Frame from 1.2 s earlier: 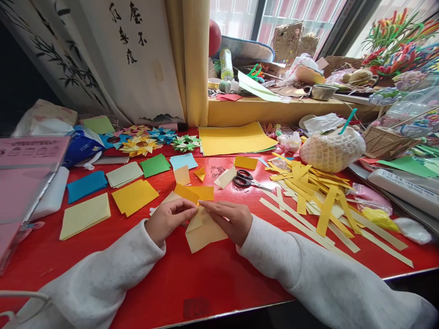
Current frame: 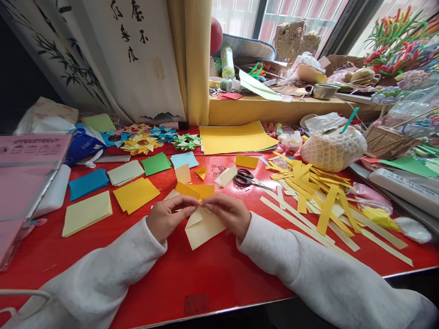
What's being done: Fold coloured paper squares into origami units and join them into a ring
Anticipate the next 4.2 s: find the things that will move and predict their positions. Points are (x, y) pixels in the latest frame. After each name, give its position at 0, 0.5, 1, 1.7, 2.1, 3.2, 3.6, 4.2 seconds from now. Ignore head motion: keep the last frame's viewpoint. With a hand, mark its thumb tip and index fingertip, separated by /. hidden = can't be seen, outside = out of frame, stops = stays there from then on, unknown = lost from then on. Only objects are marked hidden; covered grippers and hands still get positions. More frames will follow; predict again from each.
pale yellow paper square: (204, 227) (201, 225) (202, 228) (203, 232) (204, 227) (207, 210) (205, 215) (205, 217)
left hand: (198, 208)/(200, 205) (197, 206)/(194, 203) (198, 208)/(195, 205) (198, 206)/(198, 207) (197, 205)/(193, 212) (203, 213)/(198, 214) (202, 210)/(196, 213) (197, 205)/(199, 210)
right hand: (208, 206)/(201, 206) (205, 206)/(197, 205) (204, 211)/(196, 212) (203, 215)/(199, 219) (204, 210)/(210, 217) (203, 211)/(202, 202) (202, 215)/(202, 209) (210, 204)/(202, 197)

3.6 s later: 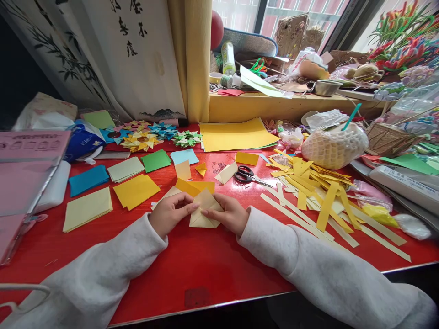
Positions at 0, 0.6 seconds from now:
right hand: (202, 211)/(201, 205) (210, 201)/(202, 194)

